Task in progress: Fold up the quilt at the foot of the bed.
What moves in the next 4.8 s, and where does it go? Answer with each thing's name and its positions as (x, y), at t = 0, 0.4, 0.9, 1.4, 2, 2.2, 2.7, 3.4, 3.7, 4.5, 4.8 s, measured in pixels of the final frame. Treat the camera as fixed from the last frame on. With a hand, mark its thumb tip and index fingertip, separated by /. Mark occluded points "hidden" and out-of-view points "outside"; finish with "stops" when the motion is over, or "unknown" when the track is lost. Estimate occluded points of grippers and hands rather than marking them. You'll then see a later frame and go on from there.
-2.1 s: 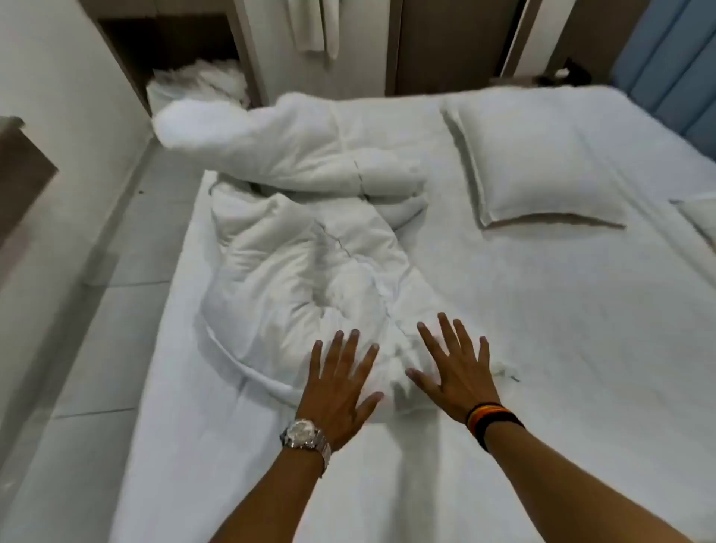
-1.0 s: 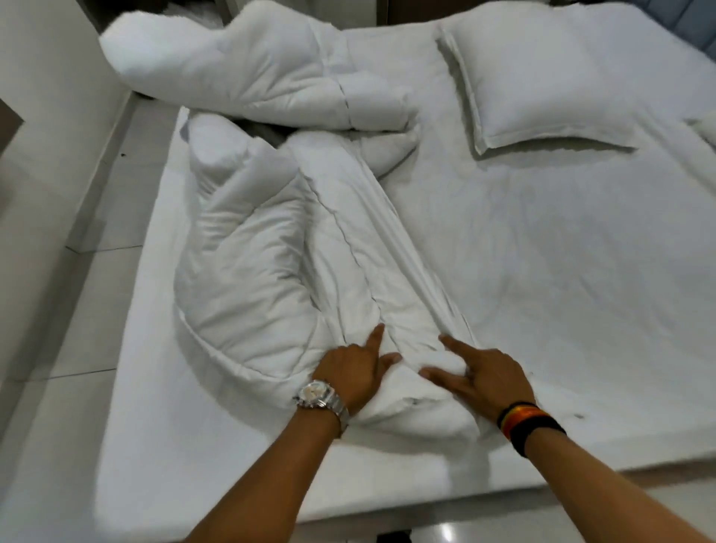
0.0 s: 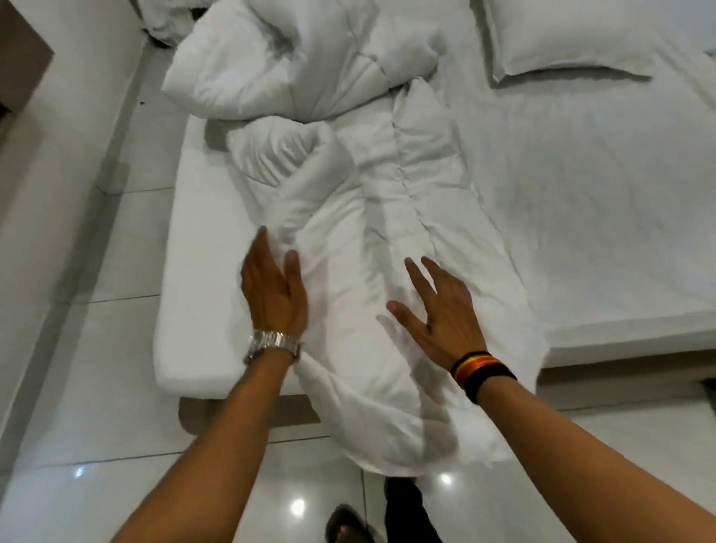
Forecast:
white quilt: (347, 190) (353, 193) (296, 210) (315, 204) (315, 204) (323, 195) (329, 199) (368, 191) stops
left hand: (289, 253)/(262, 233) (265, 250)/(238, 226) (87, 431)/(33, 410) (264, 374)/(239, 338) (398, 320)/(374, 290) (411, 318)/(385, 287) (444, 325)/(421, 292) (237, 328)/(218, 299) (197, 275)/(181, 253) (214, 199)/(218, 174) (190, 165)/(203, 143)
right hand: (392, 302)/(410, 260) (320, 280)/(332, 234) (219, 427)/(230, 370) (358, 369)/(378, 324) (436, 305)/(470, 276) (457, 304)/(480, 270) (494, 303)/(535, 267) (275, 320)/(301, 278) (233, 307)/(262, 276) (248, 205)/(279, 193) (239, 165)/(274, 160)

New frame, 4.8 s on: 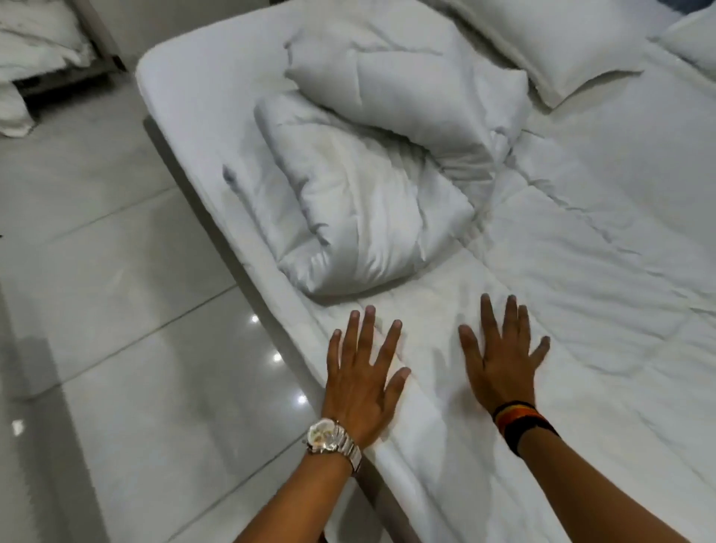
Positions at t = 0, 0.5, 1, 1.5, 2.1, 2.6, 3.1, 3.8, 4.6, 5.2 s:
white quilt: (470, 257) (470, 257) (423, 220) (346, 111) (267, 49) (321, 83) (358, 140) (362, 137) (365, 226) (365, 226)
left hand: (402, 364)/(391, 321) (320, 120)/(295, 82) (331, 120)/(307, 71) outside outside (271, 67)/(267, 63) (266, 130)/(239, 96) (339, 123)/(333, 95) (319, 93)/(315, 70) (182, 11)/(163, 2)
right hand: (469, 330)/(490, 299) (405, 106)/(444, 66) (370, 93)/(402, 65) outside outside (336, 73)/(365, 67) (342, 169)/(374, 161) (402, 84)/(427, 76) (380, 65)/(409, 61) (236, 36)/(263, 23)

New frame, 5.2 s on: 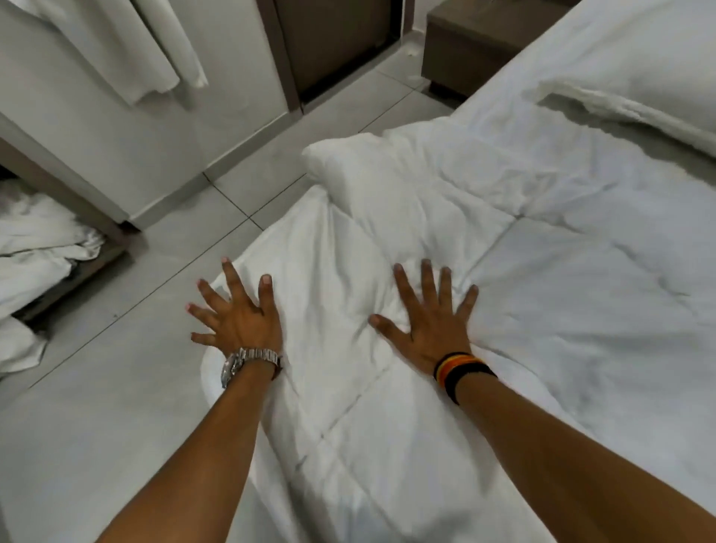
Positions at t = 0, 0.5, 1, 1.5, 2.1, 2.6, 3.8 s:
white quilt: (481, 358) (421, 320) (471, 333) (471, 333) (471, 333) (471, 333) (442, 301)
left hand: (263, 279)/(225, 266) (185, 284)/(138, 256) (279, 244)/(276, 220) (330, 232)/(338, 203) (359, 223)/(389, 206) (363, 235)/(399, 231) (384, 129)/(430, 108)
right hand: (375, 316)/(403, 265) (274, 301)/(295, 257) (347, 239)/(384, 206) (377, 208)/(420, 193) (277, 305)/(320, 331) (239, 327)/(257, 368) (227, 246)/(195, 293)

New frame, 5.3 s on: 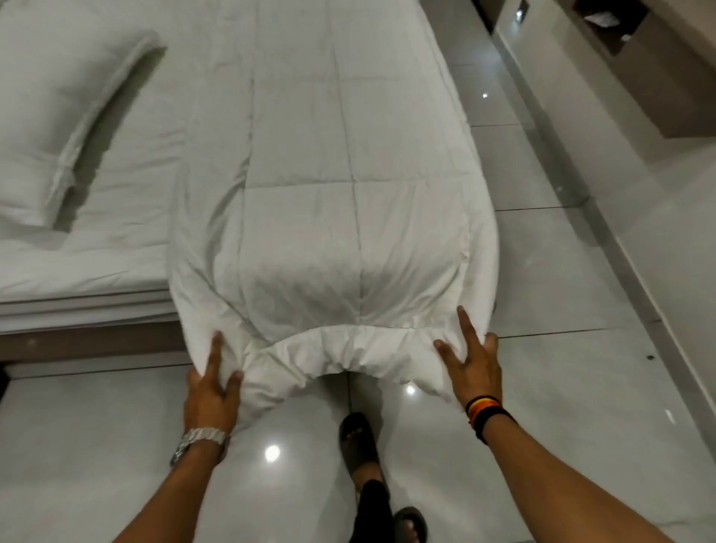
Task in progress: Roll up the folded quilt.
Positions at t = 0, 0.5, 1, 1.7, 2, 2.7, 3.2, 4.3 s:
white quilt: (341, 168) (333, 128) (333, 70) (335, 118) (338, 141) (347, 83) (331, 59) (318, 97)
left hand: (243, 369)/(220, 331) (151, 256)/(162, 240) (168, 91)/(186, 105) (275, 228)/(244, 192) (280, 205)/(259, 169) (268, 145)/(253, 170) (242, 134)/(210, 169) (280, 182)/(246, 155)
right hand: (439, 340)/(463, 308) (495, 168)/(493, 200) (503, 73)/(501, 108) (395, 200)/(425, 178) (393, 183)/(415, 154) (445, 120)/(457, 164) (424, 99)/(468, 138) (385, 176)/(418, 140)

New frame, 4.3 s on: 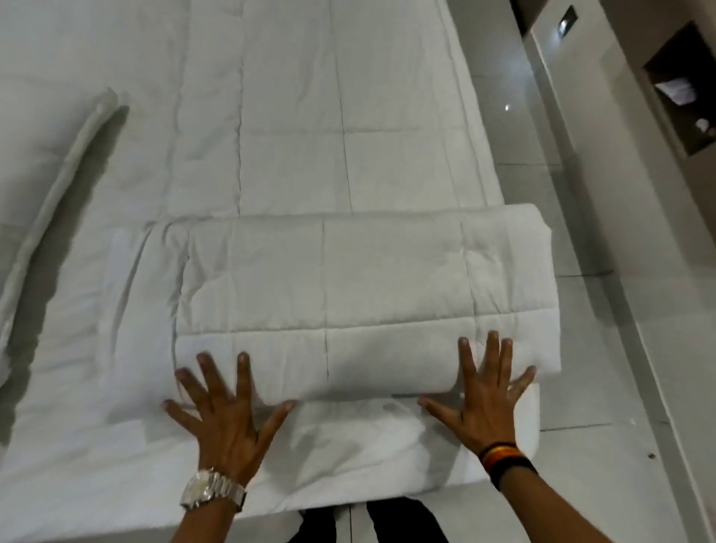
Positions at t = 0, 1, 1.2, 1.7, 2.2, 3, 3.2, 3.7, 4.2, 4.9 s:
white quilt: (336, 257) (354, 255) (367, 286) outside (336, 372) (330, 362) (317, 362) (327, 325) (322, 211) (312, 154)
left hand: (287, 405)/(240, 354) (254, 368)/(250, 366) (231, 431)/(232, 425) outside (269, 441)/(227, 386) (287, 524)/(249, 471) (288, 455)/(248, 419) (257, 390)/(263, 386) (295, 224)/(266, 186) (293, 208)/(265, 164)
right hand: (422, 396)/(464, 337) (444, 342)/(453, 299) (488, 402)/(480, 334) outside (426, 307)/(440, 275) (417, 501)/(466, 433) (402, 436)/(460, 381) (417, 364)/(432, 359) (395, 132)/(419, 151) (367, 147)/(390, 115)

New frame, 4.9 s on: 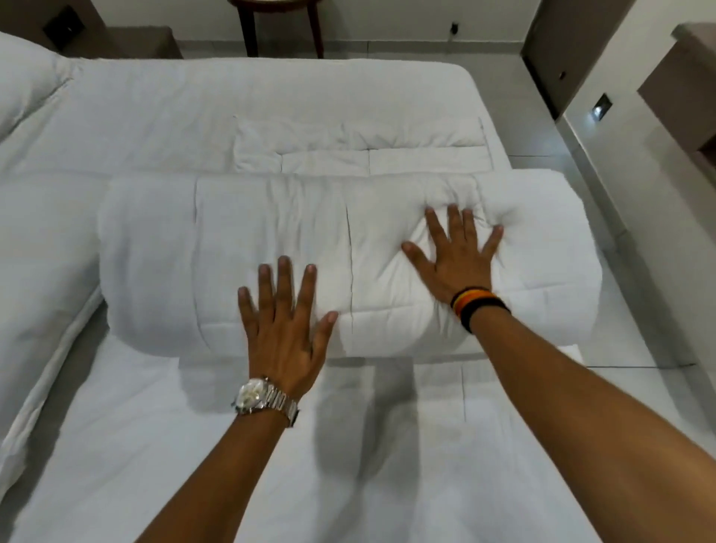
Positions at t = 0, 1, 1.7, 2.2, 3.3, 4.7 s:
white quilt: (352, 252) (351, 253) outside outside (378, 361) (388, 383)
left hand: (329, 311)/(304, 266) (292, 302)/(300, 298) outside outside (301, 307)/(271, 265) (285, 384)/(233, 360)
right hand: (409, 246)/(433, 213) (428, 289)/(435, 292) outside outside (457, 298)/(480, 260) (388, 282)/(408, 237)

